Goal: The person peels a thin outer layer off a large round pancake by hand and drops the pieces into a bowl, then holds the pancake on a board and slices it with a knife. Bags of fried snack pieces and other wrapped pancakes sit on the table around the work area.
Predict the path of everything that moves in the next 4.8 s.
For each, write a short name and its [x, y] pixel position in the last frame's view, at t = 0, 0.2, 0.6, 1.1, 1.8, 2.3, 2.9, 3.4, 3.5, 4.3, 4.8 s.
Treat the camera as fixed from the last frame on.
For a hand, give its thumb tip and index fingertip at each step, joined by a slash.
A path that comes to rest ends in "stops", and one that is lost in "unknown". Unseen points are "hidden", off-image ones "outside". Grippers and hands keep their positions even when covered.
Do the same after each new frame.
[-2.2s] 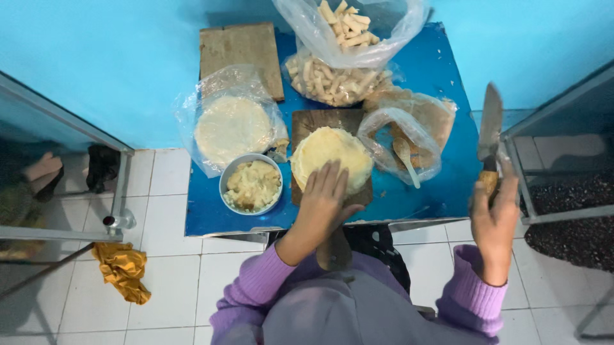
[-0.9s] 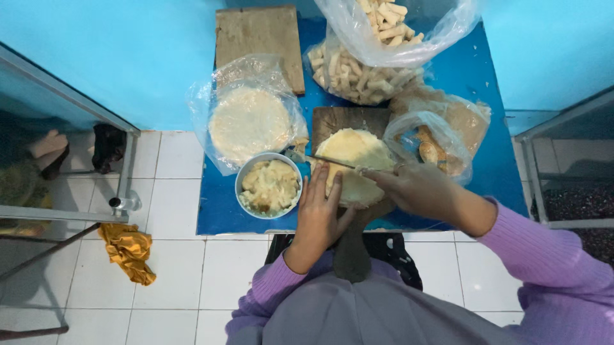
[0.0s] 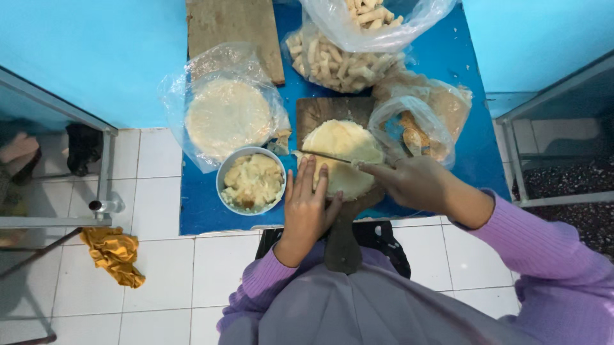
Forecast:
kitchen knife with wooden handle: [347, 162] [341, 157] [342, 159] [353, 161] [354, 161] [361, 158] [352, 158] [368, 162] [375, 164] [369, 162] [376, 163]
left hand: [338, 194]/[325, 166] [338, 193]/[324, 166] [334, 192]/[323, 164] [330, 189]/[322, 165] [330, 178]/[321, 156] [342, 178]/[322, 136] [341, 179]/[321, 138] [343, 182]/[323, 140] [343, 181]/[324, 139] [353, 183]/[337, 125] [352, 180]/[335, 123]
right hand: [381, 181]/[357, 162] [374, 179]/[350, 160] [376, 179]/[354, 162] [385, 180]/[362, 164] [390, 181]/[370, 165] [396, 173]/[375, 160] [392, 176]/[372, 163] [407, 182]/[386, 167] [414, 185]/[392, 168] [408, 182]/[384, 165] [414, 185]/[397, 168]

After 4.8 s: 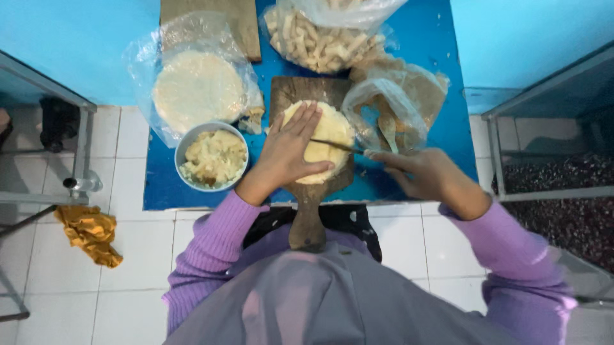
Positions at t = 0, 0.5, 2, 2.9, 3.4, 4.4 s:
kitchen knife with wooden handle: [355, 149] [363, 152] [371, 158] [381, 149] [378, 140] [341, 170]
unwrapped round pancake stack: [315, 142] [311, 141] [306, 138] [312, 139] [306, 141] [305, 152]
left hand: [331, 165]/[316, 107] [343, 164]/[328, 107] [336, 166]/[325, 104] [302, 151]/[286, 119] [332, 177]/[331, 151] [322, 206]/[316, 169]
right hand: [391, 173]/[375, 155] [397, 177]/[382, 157] [395, 180]/[378, 160] [408, 177]/[402, 151] [395, 169]/[407, 135] [371, 197]/[362, 168]

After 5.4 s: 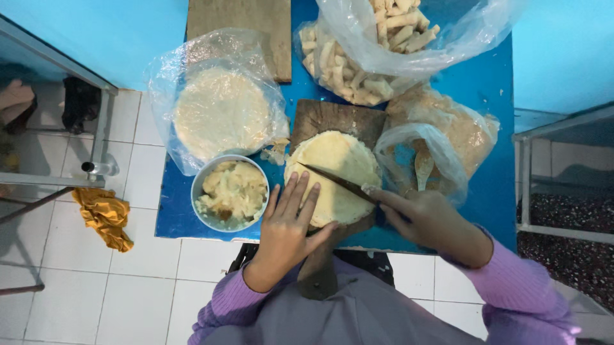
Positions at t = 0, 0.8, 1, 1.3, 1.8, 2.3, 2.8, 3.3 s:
kitchen knife with wooden handle: [355, 190] [347, 183] [348, 182] [352, 183] [341, 178] [367, 187] [438, 194] [439, 189]
left hand: [332, 224]/[316, 186] [337, 223]/[318, 185] [340, 223]/[320, 184] [342, 224]/[325, 186] [340, 222]/[324, 183] [324, 200]/[304, 165] [324, 176]/[293, 170] [317, 169]/[294, 159]
right hand: [386, 212]/[373, 191] [382, 215]/[366, 189] [379, 213]/[365, 188] [385, 208]/[367, 187] [373, 206]/[353, 181] [408, 224]/[393, 198] [454, 229]/[470, 197] [451, 226]/[474, 196]

